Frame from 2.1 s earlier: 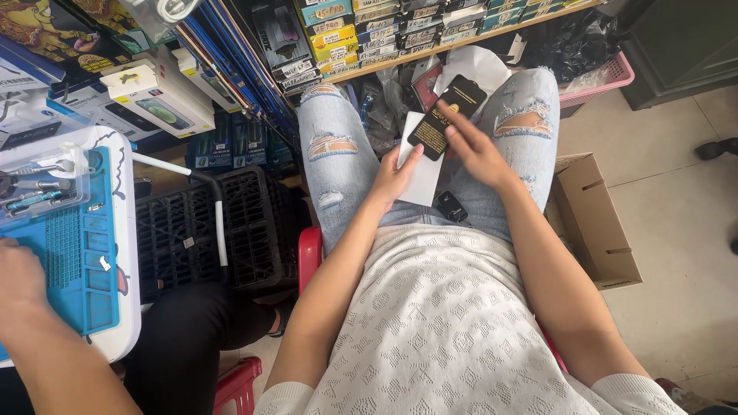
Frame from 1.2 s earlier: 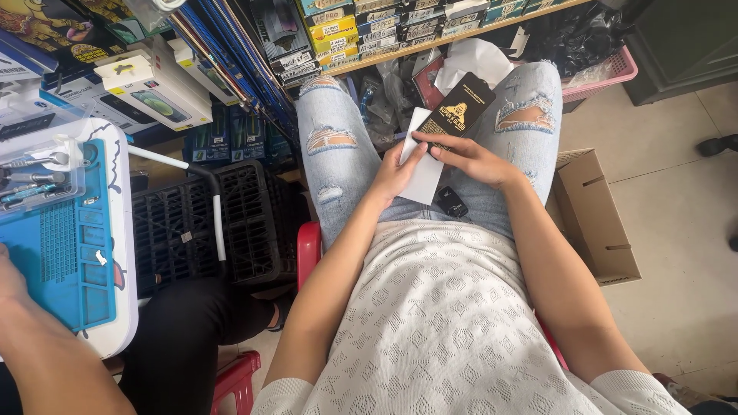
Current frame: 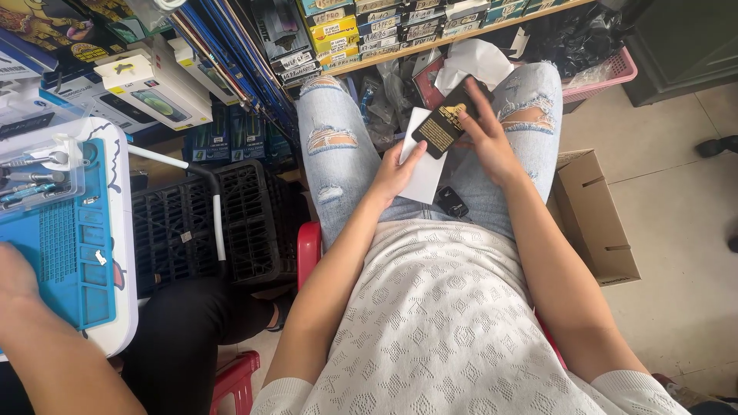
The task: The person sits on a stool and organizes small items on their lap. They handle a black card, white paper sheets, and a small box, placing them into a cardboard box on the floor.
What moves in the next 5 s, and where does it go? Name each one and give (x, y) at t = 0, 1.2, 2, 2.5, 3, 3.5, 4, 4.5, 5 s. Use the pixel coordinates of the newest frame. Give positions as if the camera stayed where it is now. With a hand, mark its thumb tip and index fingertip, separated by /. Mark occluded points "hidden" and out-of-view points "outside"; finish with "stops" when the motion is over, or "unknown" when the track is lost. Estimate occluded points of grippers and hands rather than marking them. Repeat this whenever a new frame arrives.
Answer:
black screen protector card with gold print: (452, 118) (434, 101) (451, 113) (454, 121) (452, 114) (451, 112) (486, 89) (486, 82) (470, 91)
left hand: (425, 144)/(430, 148) (417, 129)/(417, 146) (428, 140)/(423, 158) (434, 143)/(428, 160) (432, 139)/(426, 156) (439, 150)/(428, 157) (429, 143)/(423, 163) stops
right hand: (461, 113)/(467, 79) (431, 154)/(419, 148) (429, 158)/(416, 129) (460, 114)/(472, 76) (454, 120)/(455, 89) (453, 120)/(448, 116) (483, 103)/(481, 98) (480, 103)/(482, 88) (471, 115)/(467, 102)

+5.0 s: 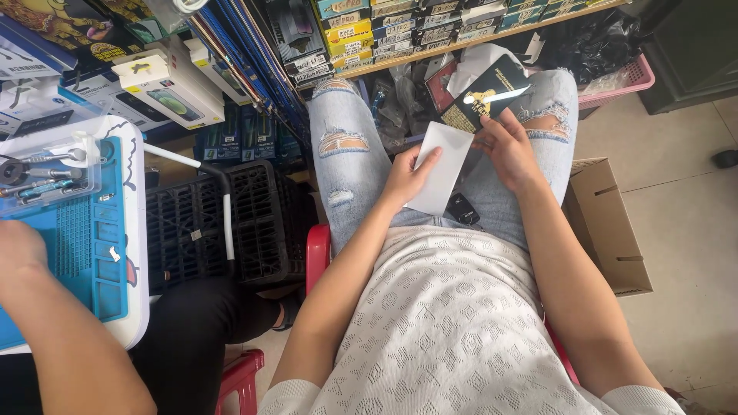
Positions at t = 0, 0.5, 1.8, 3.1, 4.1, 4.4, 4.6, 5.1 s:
black screen protector card with gold print: (484, 98) (468, 110) (464, 123) (467, 111) hidden hidden hidden hidden
right hand: (484, 122)/(480, 109) (469, 128)/(463, 112) (476, 126)/(491, 85) (468, 126)/(484, 92) (620, 131)/(612, 133) (559, 253)/(569, 251) (550, 263)/(567, 257) (542, 269)/(563, 265)

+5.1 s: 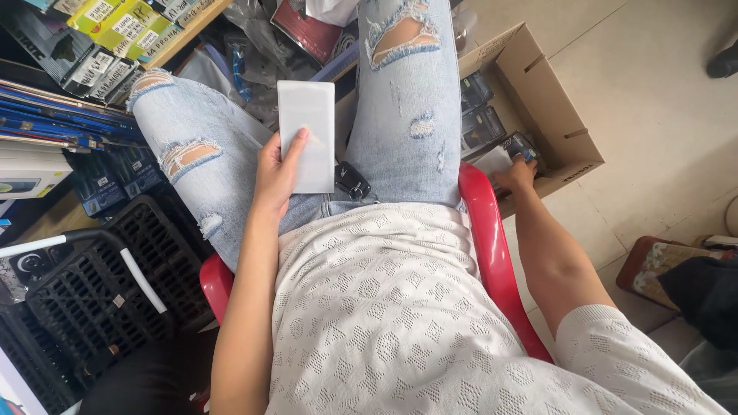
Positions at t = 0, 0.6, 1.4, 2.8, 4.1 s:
stack of white paper sleeves: (492, 163) (490, 159) (554, 37) (312, 177) (271, 153)
small dark screen protector box: (518, 150) (518, 150) (518, 150) (518, 150) (501, 154)
left hand: (307, 126)/(309, 139) (306, 126)/(309, 139) (267, 127)/(304, 118) (327, 167)/(318, 110) (247, 114)/(271, 104)
right hand: (493, 175)/(515, 161) (484, 173)/(504, 157) (593, 45)/(618, 35) (276, 152)/(278, 110) (521, 147)/(546, 141)

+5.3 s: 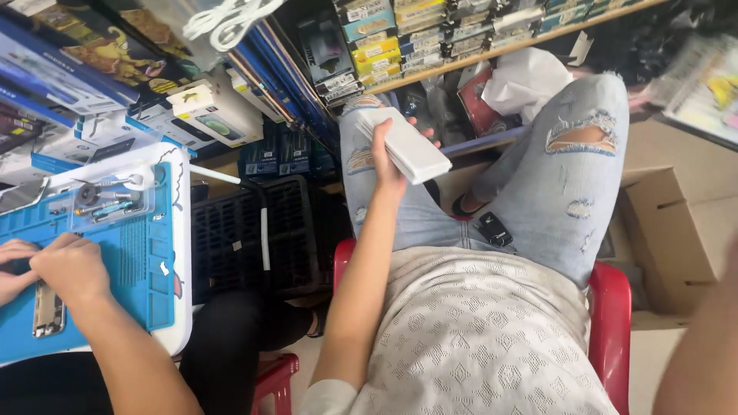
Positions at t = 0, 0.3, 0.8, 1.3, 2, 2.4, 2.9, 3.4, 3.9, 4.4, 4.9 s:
stack of white paper sleeves: (404, 144) (386, 146) (368, 148) (356, 150) (365, 146) (384, 135) hidden hidden hidden hidden hidden
small dark screen protector box: (521, 176) (482, 127) (461, 143) (448, 154) (448, 159) (452, 159) (468, 134) (468, 134) (470, 136) (443, 148) (443, 149)
left hand: (395, 119)/(399, 108) (372, 124)/(387, 119) (350, 128)/(355, 121) (339, 132)/(329, 133) (361, 122)/(330, 123) (393, 122)/(374, 122) (432, 129)/(415, 110) (433, 133)/(426, 110) (426, 132)/(427, 122) (405, 124)/(387, 108) (400, 126)/(402, 115)

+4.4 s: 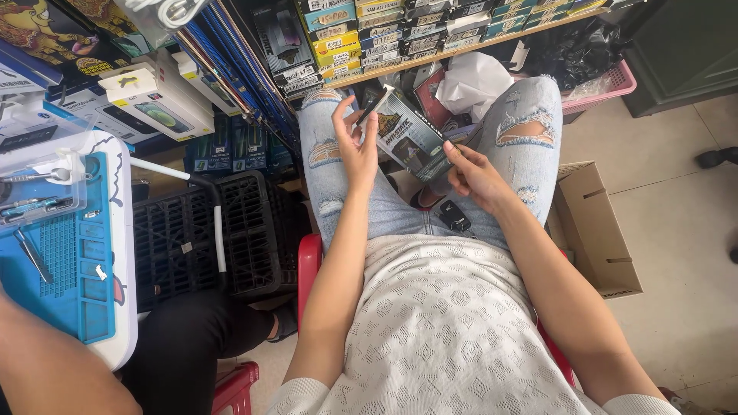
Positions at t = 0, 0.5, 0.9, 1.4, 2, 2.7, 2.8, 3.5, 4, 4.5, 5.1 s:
small dark screen protector box: (411, 136) (410, 138) (414, 138) (419, 138) (428, 140) (403, 113) (401, 109) (299, 77) (295, 87) (295, 65) (285, 50)
left hand: (373, 113)/(355, 96) (368, 114)/(369, 104) (370, 116)/(374, 101) (377, 115)/(385, 111) (387, 118)/(382, 99) (405, 124)/(386, 106) (404, 123)/(390, 102) (296, 125)/(312, 89) (294, 122)/(305, 90) (306, 102)/(300, 65) (360, 130)/(333, 92)
right hand: (447, 143)/(442, 149) (448, 143)/(440, 148) (454, 139)/(443, 148) (458, 136)/(447, 146) (467, 136)/(450, 133) (456, 138)/(464, 123) (459, 139)/(456, 127) (456, 146)/(439, 145) (456, 149)/(440, 149) stops

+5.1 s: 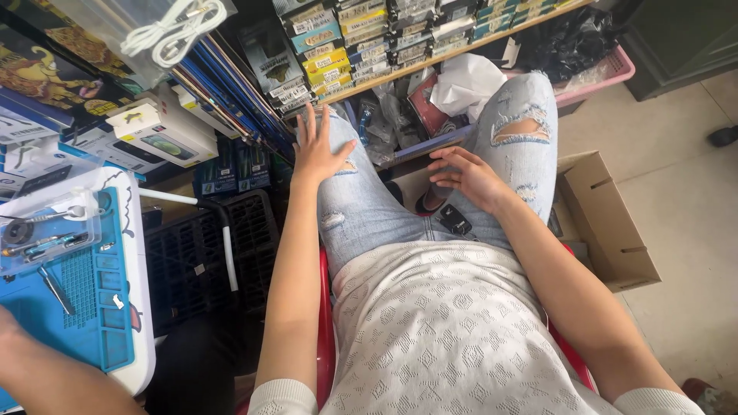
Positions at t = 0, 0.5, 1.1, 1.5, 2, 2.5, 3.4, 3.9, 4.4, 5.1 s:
open cardboard box: (597, 222) (597, 222) (576, 226) (582, 224) (597, 242) (619, 315) (612, 309) (591, 304) (569, 303) (569, 277)
right hand: (447, 154)/(434, 156) (510, 120)/(496, 114) (513, 231)/(511, 234) (522, 254)/(524, 233) (547, 266)/(548, 270) (570, 322)/(562, 327) (539, 264)/(535, 270) (524, 245)/(517, 243) (530, 244)/(527, 243) (567, 239)/(556, 254)

